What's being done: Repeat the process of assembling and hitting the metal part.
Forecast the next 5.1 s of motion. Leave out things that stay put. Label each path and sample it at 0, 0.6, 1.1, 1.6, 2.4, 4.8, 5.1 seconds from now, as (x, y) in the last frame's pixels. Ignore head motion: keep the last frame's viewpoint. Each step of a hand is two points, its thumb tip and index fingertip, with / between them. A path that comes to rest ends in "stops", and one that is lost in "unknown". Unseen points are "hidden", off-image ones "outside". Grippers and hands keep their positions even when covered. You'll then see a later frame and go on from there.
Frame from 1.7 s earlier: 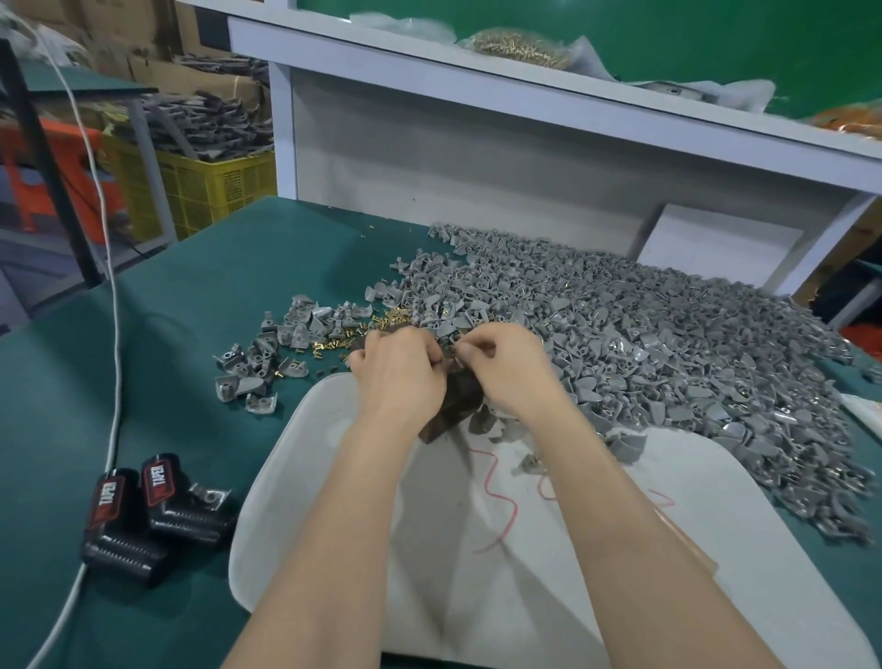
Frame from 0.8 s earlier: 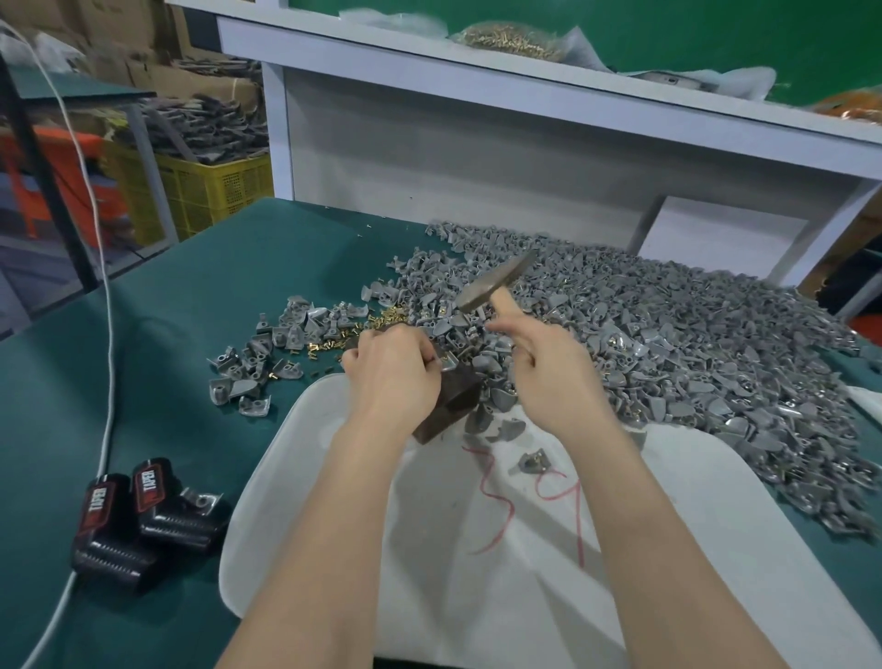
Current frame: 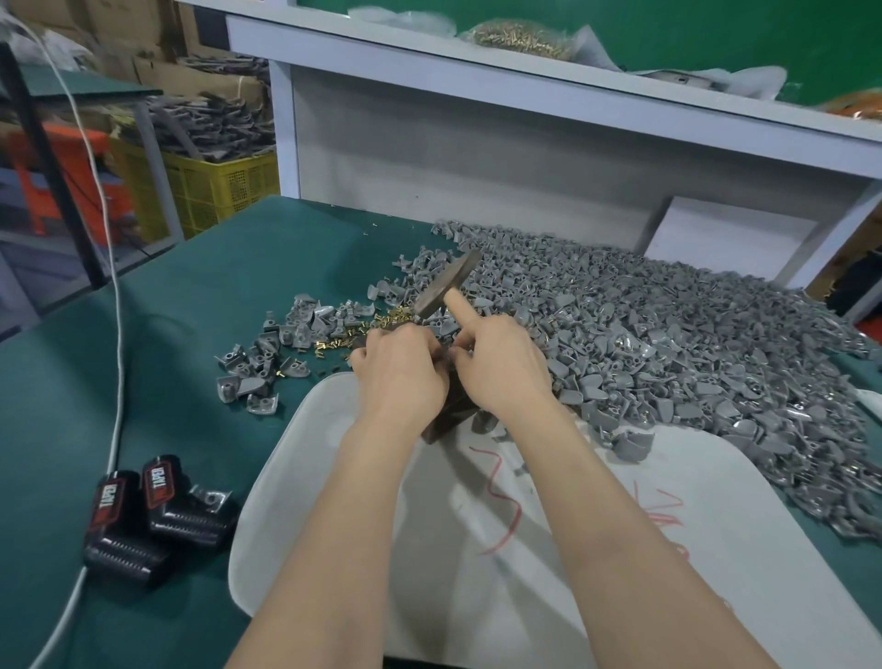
wooden-handled hammer: (458, 302) (462, 306) (506, 301) (531, 277) (523, 346) (625, 479) (625, 479)
left hand: (439, 346)/(441, 352) (438, 348)/(443, 358) (432, 353)/(446, 355) (434, 351)/(448, 362) (434, 347)/(443, 356) (327, 232)/(325, 226) (344, 232)/(348, 232)
right hand: (453, 342)/(447, 331) (453, 345)/(451, 350) (514, 326)/(531, 274) (545, 321)/(538, 261) (525, 360)/(522, 353) unknown

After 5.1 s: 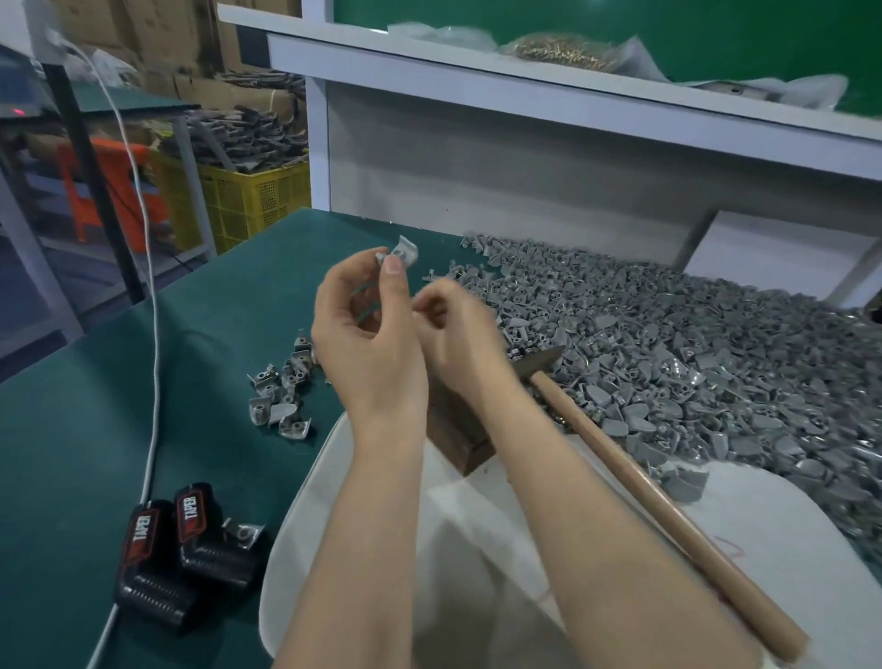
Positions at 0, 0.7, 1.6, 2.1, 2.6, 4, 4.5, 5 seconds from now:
wooden-handled hammer: (590, 429) (590, 429) (590, 429) (590, 429) (590, 429) (547, 321) (497, 322) (494, 325)
small gray metal part: (401, 252) (487, 384) stops
left hand: (388, 257)/(394, 258) (463, 377)/(476, 381) (462, 376)/(473, 384) (461, 373)/(473, 385) (461, 376)/(471, 387) (462, 377)/(470, 393) (470, 373)/(467, 388) (471, 374)/(469, 386)
right hand: (409, 311)/(405, 309) (498, 369)/(492, 371) (493, 376)/(483, 383) (486, 374)/(482, 381) (488, 370)/(487, 378) (550, 372)/(506, 337) (483, 371)/(480, 356) (492, 370)/(484, 344)

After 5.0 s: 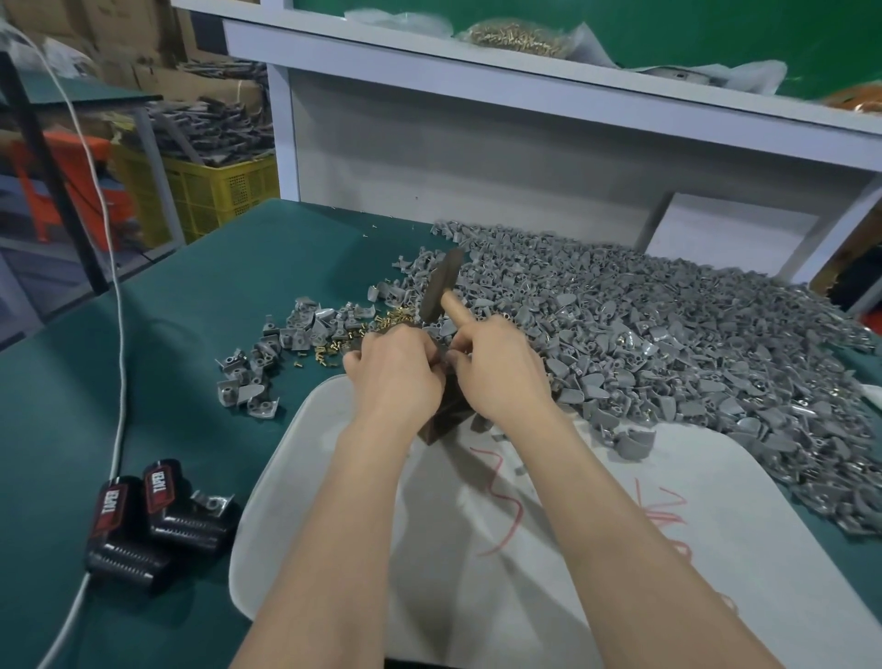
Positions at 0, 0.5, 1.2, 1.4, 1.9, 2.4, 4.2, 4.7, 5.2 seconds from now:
wooden-handled hammer: (453, 302) (509, 295) (498, 330) (487, 346) (508, 354) (489, 360) stops
small gray metal part: hidden hidden hidden hidden hidden hidden (324, 244) (330, 243) (353, 256)
left hand: (434, 350)/(432, 362) (429, 355)/(440, 362) (429, 356)/(434, 365) (430, 353)/(435, 365) (435, 348)/(444, 356) (345, 287)/(339, 266) (320, 256)/(311, 252) (322, 256)/(318, 250) (346, 264)/(343, 258)
right hand: (453, 346)/(447, 321) (517, 323)/(520, 258) (519, 352)/(496, 298) (505, 368)/(482, 317) (509, 360)/(511, 349) (486, 281)/(522, 232) unknown

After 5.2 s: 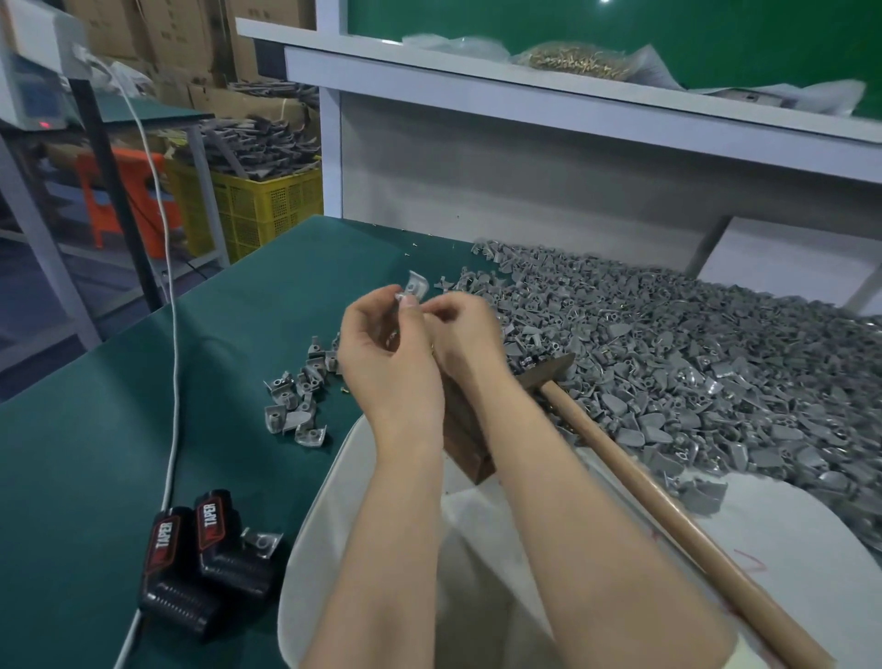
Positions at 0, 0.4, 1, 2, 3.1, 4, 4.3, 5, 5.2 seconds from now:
wooden-handled hammer: (595, 435) (595, 435) (595, 435) (595, 435) (595, 435) (595, 435) (595, 435) (575, 411) (573, 409)
small gray metal part: (413, 287) (463, 324) (323, 309) (508, 354) (505, 387) (508, 392) stops
left hand: (405, 294)/(405, 289) (453, 320)/(454, 316) (320, 323)/(319, 319) (495, 347)/(501, 343) (491, 383)/(499, 385) (493, 384)/(500, 387) (491, 385)/(500, 388) (490, 385)/(500, 394) (490, 387)/(500, 396)
right hand: (425, 316)/(414, 313) (530, 359)/(525, 349) (389, 377)/(387, 373) (531, 331)/(523, 319) (517, 381)/(514, 387) (515, 388)/(509, 388) (518, 389)/(512, 390) (573, 420)/(590, 423) (573, 432)/(581, 430)

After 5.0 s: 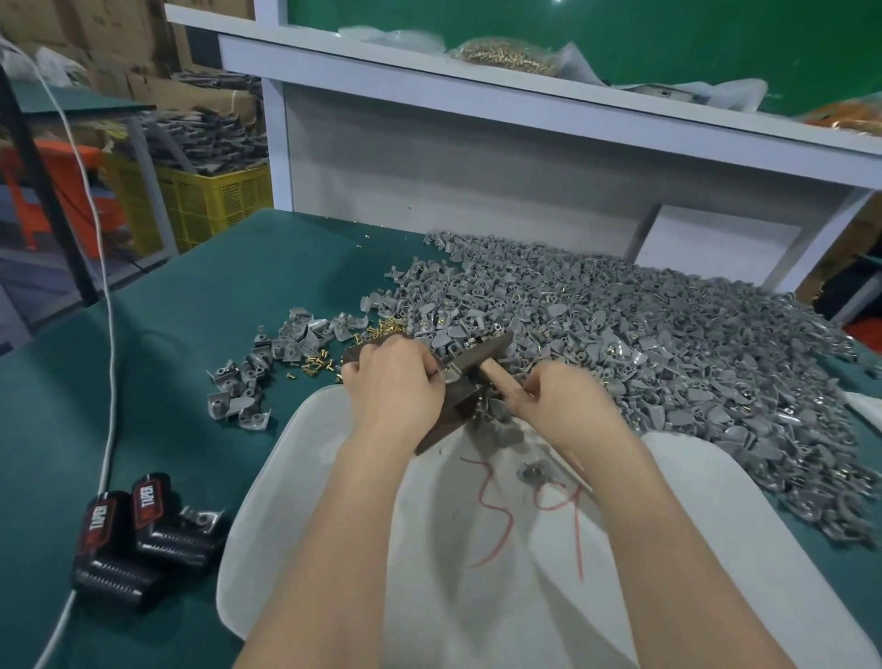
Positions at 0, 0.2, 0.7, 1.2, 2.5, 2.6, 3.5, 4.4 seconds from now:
wooden-handled hammer: (502, 379) (501, 379) (502, 328) (443, 310) (449, 316) (455, 314) (472, 306) (480, 340)
small gray metal part: (451, 371) (450, 372) (443, 372) (437, 365) (439, 363) (444, 366) (443, 370) (460, 356)
left hand: (429, 363)/(438, 370) (429, 365)/(438, 372) (426, 367)/(433, 373) (432, 364)/(432, 375) (432, 359)/(428, 367) (425, 361)/(430, 370) (426, 360)/(430, 371) (444, 344)/(451, 346)
right hand: (509, 392)/(525, 394) (510, 403)/(519, 402) (506, 350)/(514, 341) (436, 356)/(437, 353) (438, 355)/(434, 361) (453, 350)/(437, 351) (499, 348)/(480, 291) (480, 335)/(480, 326)

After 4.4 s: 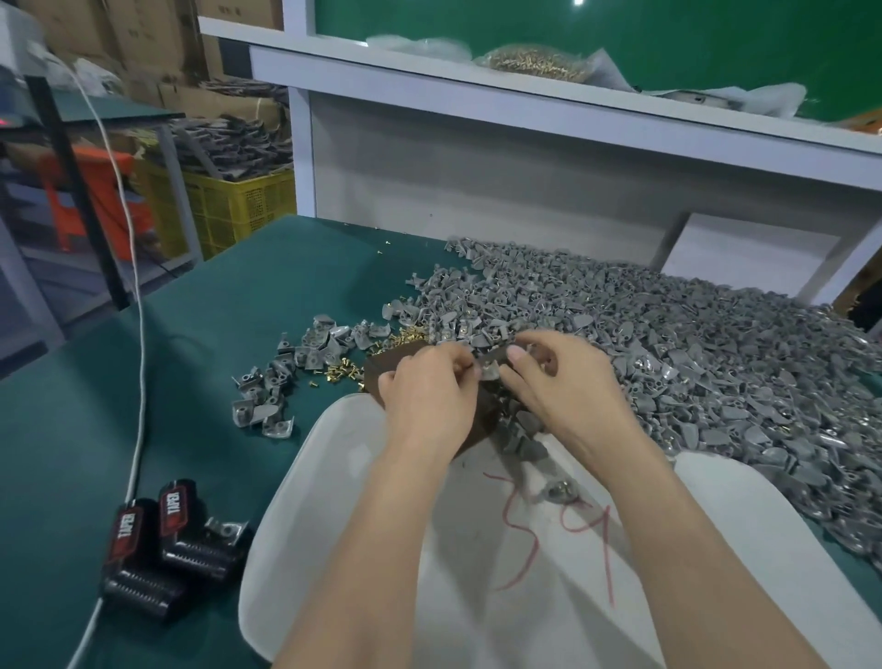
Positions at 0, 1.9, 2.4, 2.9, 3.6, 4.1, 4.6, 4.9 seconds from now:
wooden-handled hammer: (513, 356) (698, 558) stops
small gray metal part: hidden (352, 265) (346, 272) (400, 289) (471, 383) stops
left hand: (470, 355)/(477, 357) (350, 269)/(342, 273) (341, 277)/(334, 279) (386, 285)/(381, 288) (458, 374)/(461, 375) (449, 375)/(460, 383) (446, 375)/(456, 374) (426, 385)/(451, 381)

